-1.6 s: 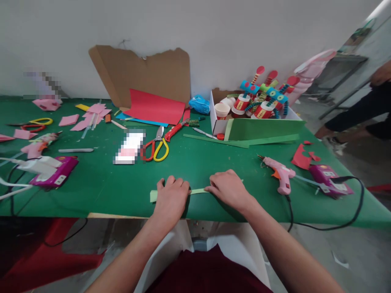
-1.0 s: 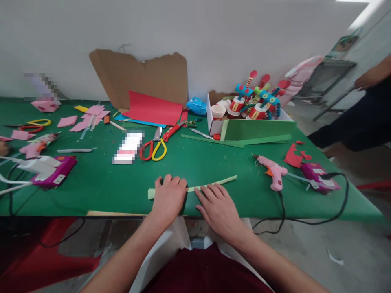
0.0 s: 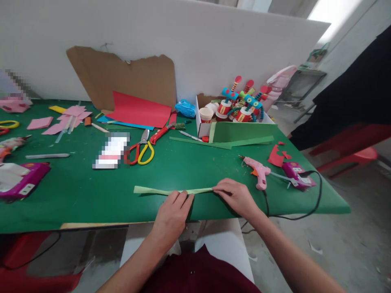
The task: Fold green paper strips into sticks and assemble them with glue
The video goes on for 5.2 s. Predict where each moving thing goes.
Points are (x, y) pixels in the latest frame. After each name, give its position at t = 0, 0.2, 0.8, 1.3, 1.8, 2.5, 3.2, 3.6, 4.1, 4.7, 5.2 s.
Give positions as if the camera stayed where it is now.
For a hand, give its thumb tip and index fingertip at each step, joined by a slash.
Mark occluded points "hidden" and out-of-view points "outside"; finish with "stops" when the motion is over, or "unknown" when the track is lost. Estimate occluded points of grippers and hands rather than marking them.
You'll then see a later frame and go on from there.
light green folded paper strip: (182, 192) (183, 192) (183, 192) (183, 192) (184, 192) (185, 192) (181, 192) (180, 193) (182, 193) (182, 193) (173, 192)
left hand: (183, 206)/(193, 194) (183, 208)/(195, 195) (185, 207)/(197, 193) (185, 206)/(199, 193) (187, 206)/(200, 193) (187, 206)/(201, 193) (188, 207)/(201, 194) (188, 208)/(200, 194) (186, 206)/(194, 193) (190, 206)/(192, 199) (146, 188)/(150, 179)
right hand: (216, 188)/(210, 191) (217, 191)/(212, 194) (219, 188)/(220, 193) (220, 188)/(222, 193) (222, 188)/(224, 194) (223, 191)/(226, 197) (232, 188)/(227, 187) (195, 219)/(200, 190) (205, 213)/(207, 188) (195, 168)/(174, 166) (167, 189)/(165, 187)

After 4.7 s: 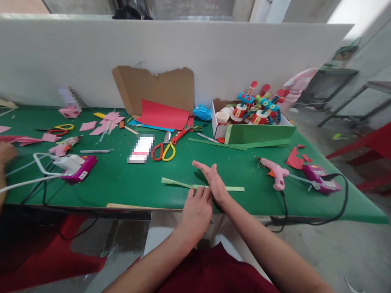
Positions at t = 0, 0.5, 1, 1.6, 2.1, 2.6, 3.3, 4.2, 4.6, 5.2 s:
light green folded paper strip: (202, 187) (193, 186) (194, 187) (194, 187) (195, 188) (195, 188) (195, 188) (203, 188) stops
left hand: (208, 200)/(210, 194) (171, 180)/(174, 173) (164, 187)/(172, 183) (173, 189)/(177, 188) (167, 187)/(167, 192) (166, 186)/(164, 192) (165, 187)/(163, 191) (210, 215)/(195, 185) (183, 210)/(167, 188) (205, 211)/(191, 184)
right hand: (215, 165)/(194, 163) (188, 183)/(186, 181) (189, 188)/(187, 190) (187, 189)/(185, 191) (187, 188)/(191, 190) (189, 186)/(192, 188) (195, 184)/(190, 187) (193, 208)/(184, 190) (192, 206)/(184, 191) (197, 206)/(189, 189)

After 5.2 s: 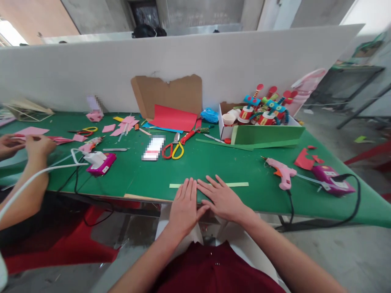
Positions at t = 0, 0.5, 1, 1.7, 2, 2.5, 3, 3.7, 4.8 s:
light green folded paper strip: (209, 185) (205, 186) (210, 186) (205, 186) (207, 205) (214, 98) (237, 120) (231, 140) (199, 108)
left hand: (210, 206)/(198, 181) (179, 200)/(173, 182) (226, 209)/(217, 184) (180, 201)/(179, 186) (175, 201)/(180, 201) (203, 127)/(200, 131) (215, 146)/(213, 150) (206, 153)/(203, 156) (208, 142)/(206, 146)
right hand: (203, 201)/(196, 185) (235, 199)/(227, 183) (236, 198)/(227, 183) (236, 198)/(229, 183) (243, 193)/(235, 179) (222, 136)/(219, 132) (217, 131)/(209, 138) (260, 122)/(250, 126) (208, 136)/(205, 140)

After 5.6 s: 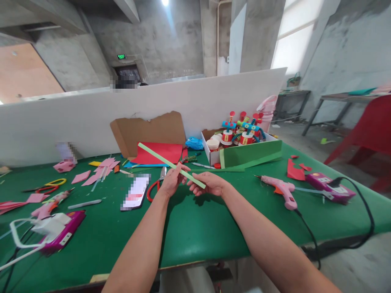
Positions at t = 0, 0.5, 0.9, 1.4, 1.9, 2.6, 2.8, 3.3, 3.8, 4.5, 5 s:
light green folded paper strip: (172, 164) (171, 164) (181, 158) (180, 152) (180, 157) (174, 154) (176, 153) (168, 155) (161, 165) stops
left hand: (182, 162)/(190, 170) (182, 162)/(190, 168) (192, 172)/(196, 172) (192, 174)/(194, 174) (192, 172)/(194, 171) (191, 170)/(193, 171) stops
right hand: (191, 173)/(188, 184) (189, 185)/(188, 185) (190, 176)/(193, 177) (189, 176)/(191, 179) (189, 174)/(190, 177) (189, 173)/(190, 178) (187, 179)/(190, 179) (189, 175)/(191, 176) (193, 174)/(193, 175) (193, 172)/(191, 174) (193, 173)/(195, 173)

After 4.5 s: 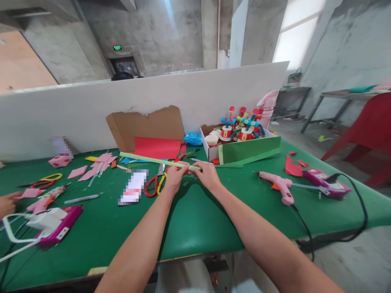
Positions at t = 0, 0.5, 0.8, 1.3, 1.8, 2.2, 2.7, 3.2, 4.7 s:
light green folded paper strip: (160, 161) (159, 162) (159, 162) (157, 162) (156, 162) (157, 162) (158, 161) (167, 149) (171, 146)
right hand: (192, 168)/(190, 169) (192, 168)/(193, 168) (192, 169)/(194, 169) (192, 167)/(195, 170) (190, 165)/(197, 169) (189, 166)/(197, 169) (190, 169)/(198, 168) (191, 179)/(192, 176) (187, 175)/(189, 177)

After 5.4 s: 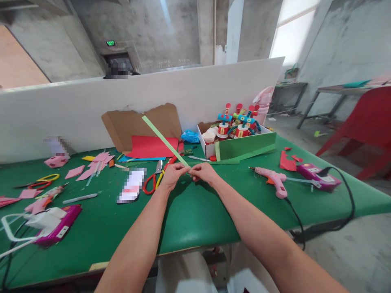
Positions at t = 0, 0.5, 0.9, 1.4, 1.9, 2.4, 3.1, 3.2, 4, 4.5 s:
light green folded paper strip: (167, 143) (169, 143) (168, 148) (169, 148) (167, 149) (170, 150) (169, 151) (168, 152) (172, 157) (173, 159)
left hand: (191, 167)/(187, 171) (192, 165)/(188, 168) (189, 165)/(187, 167) (188, 165)/(186, 168) (190, 165)/(186, 168) (190, 165)/(188, 167) (190, 164)/(185, 168) (190, 164)/(186, 167) (183, 162)/(179, 165) (170, 156)/(166, 162)
right hand: (186, 173)/(189, 173) (188, 169)/(188, 165) (187, 167)/(189, 171) stops

